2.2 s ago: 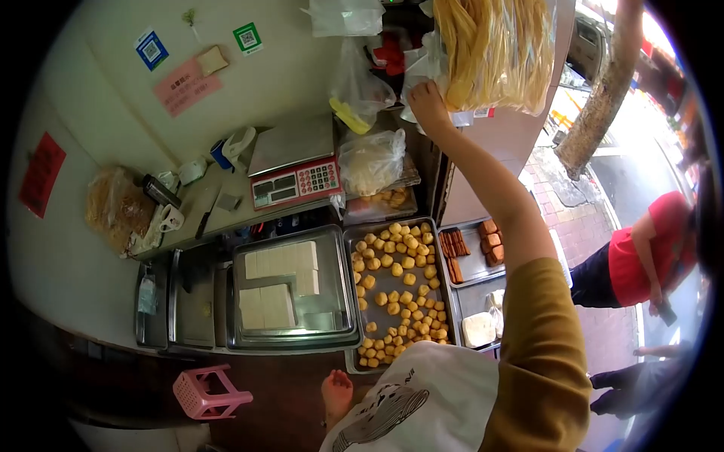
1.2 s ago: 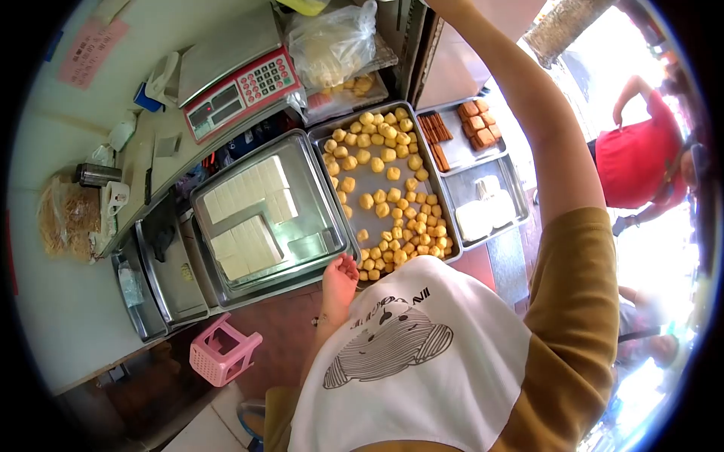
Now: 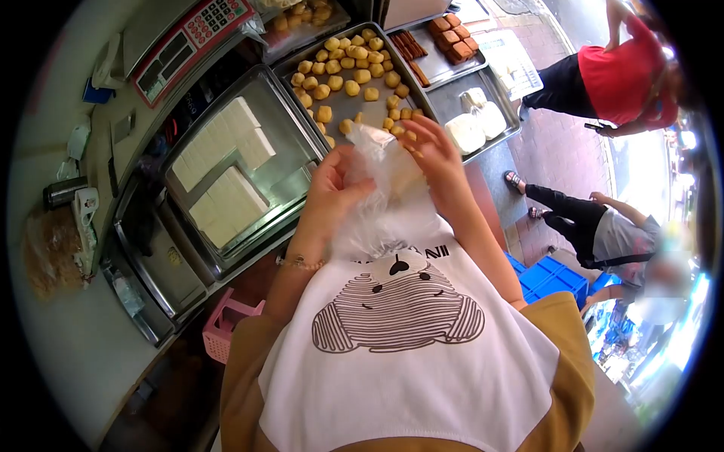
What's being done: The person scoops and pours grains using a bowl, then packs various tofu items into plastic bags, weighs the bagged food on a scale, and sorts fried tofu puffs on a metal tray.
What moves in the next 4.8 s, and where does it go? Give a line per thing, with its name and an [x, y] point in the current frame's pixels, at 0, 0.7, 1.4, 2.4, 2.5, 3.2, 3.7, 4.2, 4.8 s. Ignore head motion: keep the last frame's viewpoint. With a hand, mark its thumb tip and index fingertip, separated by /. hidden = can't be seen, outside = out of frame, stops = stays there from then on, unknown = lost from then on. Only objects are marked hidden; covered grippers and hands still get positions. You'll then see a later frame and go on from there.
clear plastic carrier bag: [371, 190] [338, 215] [381, 215] [395, 115] [384, 123] [366, 156] [394, 110] [356, 111] [372, 150]
thin clear plastic bag: hidden hidden hidden hidden outside [260, 45] [386, 117] [386, 138] [378, 182]
left hand: [371, 184]/[364, 154] [317, 172]/[327, 175] [363, 223]/[358, 209] [340, 143]/[351, 127] [331, 147]/[342, 130] [314, 150]/[315, 141] [361, 113]/[376, 108] [336, 124]/[340, 133] [330, 158]/[334, 160]
right hand: [419, 144]/[414, 119] [348, 184]/[348, 182] [396, 197]/[430, 222] outside outside [289, 65]/[294, 68] [372, 154]/[381, 146] [384, 112]/[379, 118] [409, 133]/[411, 147]

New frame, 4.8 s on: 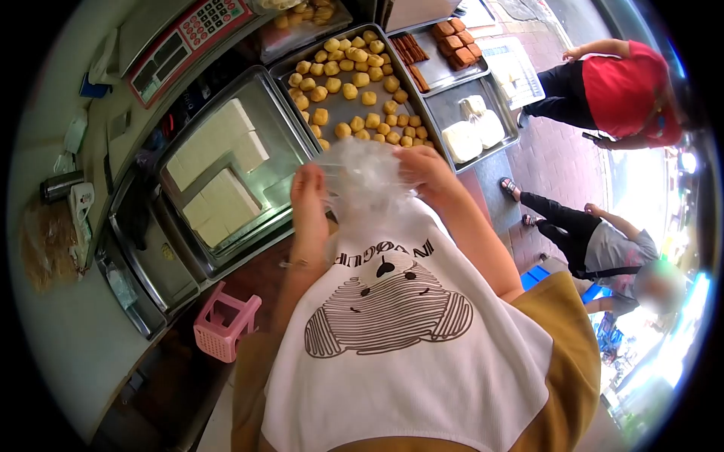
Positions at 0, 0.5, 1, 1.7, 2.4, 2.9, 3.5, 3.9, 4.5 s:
clear plastic carrier bag: [364, 164] [376, 153] [385, 144] [379, 133] [386, 132] [356, 125] [344, 126] [336, 118] [352, 106]
thin clear plastic bag: [368, 198] [407, 180] [429, 131] [396, 110] [398, 98] [405, 111] [361, 149] [353, 147] [427, 90]
handful of fried tofu puffs: hidden hidden hidden [381, 99] [370, 99] [378, 99] [339, 126] hidden hidden
left hand: [322, 171]/[325, 172] [402, 176]/[402, 179] [399, 183]/[403, 158] [354, 141]/[357, 139] [358, 126]/[355, 120] [365, 142]/[351, 129] [338, 120]/[323, 111] [313, 98]/[313, 100] [330, 124]/[337, 131]
right hand: [401, 151]/[403, 164] [387, 200]/[380, 181] [416, 114]/[450, 98] [388, 103]/[383, 90] [363, 95]/[360, 90] [382, 108]/[378, 91] [331, 141]/[335, 127] [338, 137]/[334, 133] [413, 71]/[413, 63]

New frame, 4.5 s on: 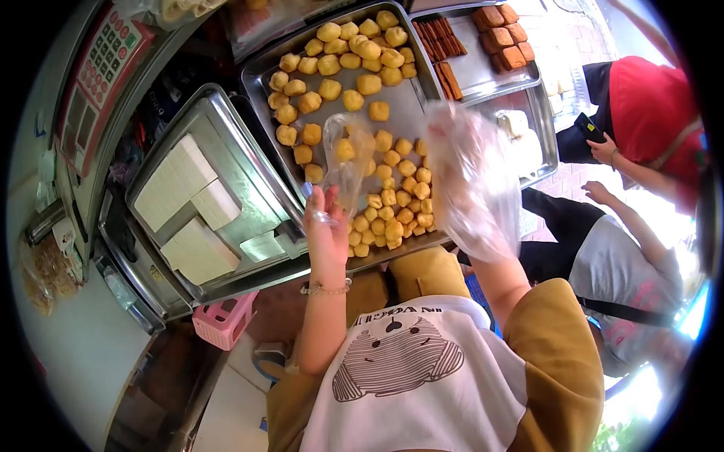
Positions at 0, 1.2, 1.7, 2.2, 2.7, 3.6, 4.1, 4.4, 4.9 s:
clear plastic carrier bag: [347, 156] [322, 183] [318, 163] [314, 175] [317, 192] [323, 179] [325, 196] [327, 194] [343, 154]
thin clear plastic bag: [472, 179] [367, 185] [426, 98] [359, 116] [347, 167] [322, 99] [362, 172] [356, 157] [415, 73]
left hand: [311, 190]/[323, 195] [302, 185]/[301, 168] [302, 195]/[298, 178] [304, 208]/[299, 191] [303, 209]/[292, 193] [318, 227]/[307, 208] [312, 224]/[303, 205] [311, 227]/[299, 207] [327, 204]/[314, 183]
right hand: [453, 138]/[456, 111] [338, 174]/[339, 143] [366, 95]/[385, 43] [347, 104]/[343, 92] [323, 192]/[311, 163] [310, 120]/[309, 101] [325, 199]/[319, 167] [333, 176]/[326, 144] [370, 92]/[373, 62]

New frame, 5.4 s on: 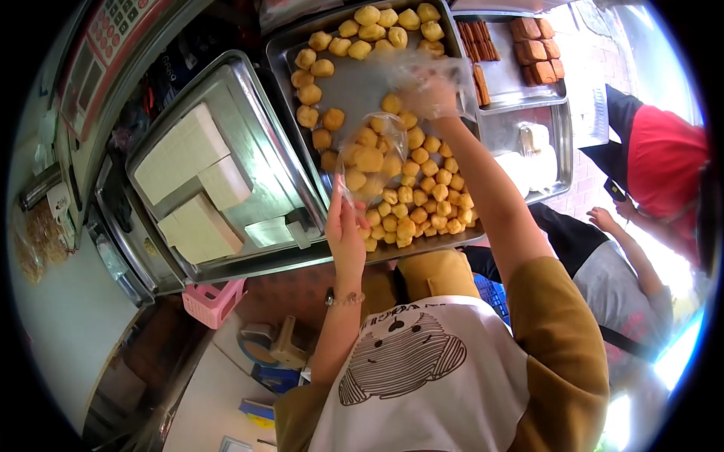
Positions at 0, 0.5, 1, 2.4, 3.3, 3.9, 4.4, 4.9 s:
clear plastic carrier bag: [372, 156] [346, 170] [363, 148] [351, 260] [58, 314] hidden hidden hidden
thin clear plastic bag: [428, 81] [387, 142] [427, 113] [446, 138] stops
left hand: [346, 203]/[337, 178] [331, 202]/[318, 178] [382, 178]/[344, 159] [247, 410]/[263, 389] unknown
right hand: [406, 90]/[418, 68] [398, 138]/[393, 116] [428, 140]/[428, 126] [428, 221]/[438, 184] [119, 68]/[84, 40] [151, 127]/[96, 67] [291, 205]/[274, 160] [319, 228]/[317, 190]

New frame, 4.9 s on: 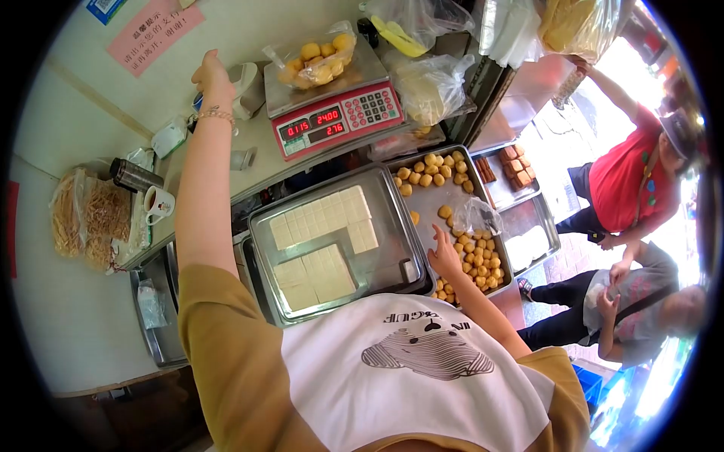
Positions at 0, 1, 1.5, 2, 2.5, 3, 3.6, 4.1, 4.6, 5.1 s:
thin clear plastic bag: [476, 217] [476, 217] [476, 217] [467, 217] [435, 175] [442, 158] [428, 73] [473, 277] [464, 259] [441, 232]
left hand: [215, 48]/[203, 75] [254, 45]/[220, 73] [254, 83]/[240, 92] [267, 266]/[254, 268] [272, 304]/[263, 298] [293, 104]/[265, 105] [258, 41]/[264, 42] [407, 262]/[408, 260] [439, 260]/[440, 254] [342, 28]/[287, 33]
right hand: [432, 251]/[435, 225] [461, 275]/[464, 271] [485, 239]/[484, 237] [458, 211]/[460, 209] [427, 176]/[426, 165] [433, 140]/[446, 126] [412, 72]/[417, 65] [465, 275]/[472, 271] [453, 258]/[461, 249] [455, 228]/[455, 218]

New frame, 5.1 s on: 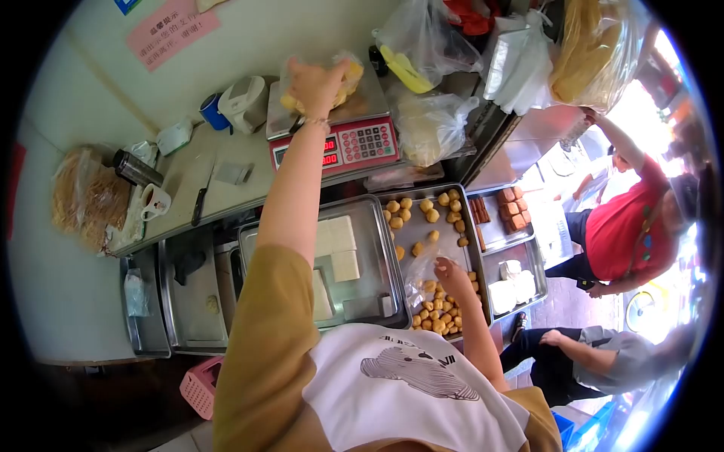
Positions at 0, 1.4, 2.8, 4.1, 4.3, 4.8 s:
clear plastic carrier bag: [328, 84] [404, 340] [382, 317] [386, 304] [389, 301] [400, 273]
thin clear plastic bag: [423, 271] [444, 270] stops
left hand: [345, 60]/[292, 58] [391, 310]/[404, 308] [381, 309]/[385, 302] [382, 303]/[387, 303] [386, 300]/[391, 298] [357, 292]/[365, 291]
right hand: [436, 271]/[439, 260] [398, 327]/[388, 325] [396, 307]/[400, 292] [394, 294]/[398, 282] [396, 293]/[401, 284] [453, 264]/[452, 265]

